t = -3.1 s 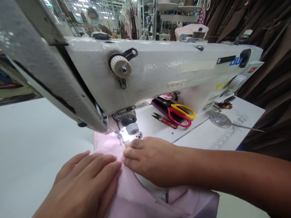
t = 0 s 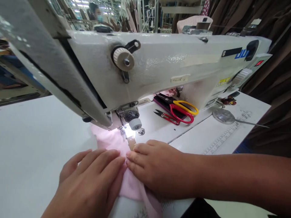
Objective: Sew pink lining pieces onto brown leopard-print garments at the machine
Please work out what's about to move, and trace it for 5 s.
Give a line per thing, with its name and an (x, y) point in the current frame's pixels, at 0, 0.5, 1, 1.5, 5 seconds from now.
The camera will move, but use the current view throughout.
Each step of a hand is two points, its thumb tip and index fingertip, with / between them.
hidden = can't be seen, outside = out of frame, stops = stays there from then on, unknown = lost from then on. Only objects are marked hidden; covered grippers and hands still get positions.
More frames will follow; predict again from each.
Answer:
pink fabric lining piece: (127, 176) (126, 169) (120, 168) (127, 185) (121, 174)
left hand: (119, 169)/(124, 164) (115, 169)/(124, 160) (105, 174)/(114, 167) (124, 163)/(129, 151) unknown
right hand: (137, 179)/(131, 167) (132, 163)/(128, 157) outside/(138, 205) outside/(142, 215) outside

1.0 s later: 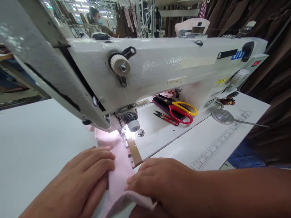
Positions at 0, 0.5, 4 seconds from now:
pink fabric lining piece: (120, 170) (127, 187) (121, 176)
left hand: (106, 176)/(114, 169) (124, 164)/(129, 152) unknown
right hand: outside/(138, 206) outside/(143, 216) outside

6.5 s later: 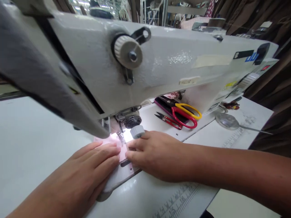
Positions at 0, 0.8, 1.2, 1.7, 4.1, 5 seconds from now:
pink fabric lining piece: (111, 141) (118, 147) (105, 142) (87, 117) outside outside
left hand: (109, 168)/(124, 160) (109, 165)/(124, 154) (106, 157)/(117, 150) (111, 150)/(121, 149) unknown
right hand: (134, 165)/(132, 163) (134, 161)/(131, 157) (126, 159)/(128, 155) (125, 160)/(124, 153) (209, 199)/(187, 144) (202, 201)/(179, 204)

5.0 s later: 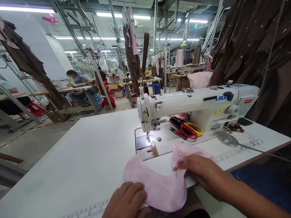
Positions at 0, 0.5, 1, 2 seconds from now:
pink fabric lining piece: (166, 190) (192, 152) (190, 146) (185, 141)
right hand: (189, 170)/(176, 168) (198, 132)/(193, 133) (201, 139)/(216, 142) (197, 131)/(202, 139)

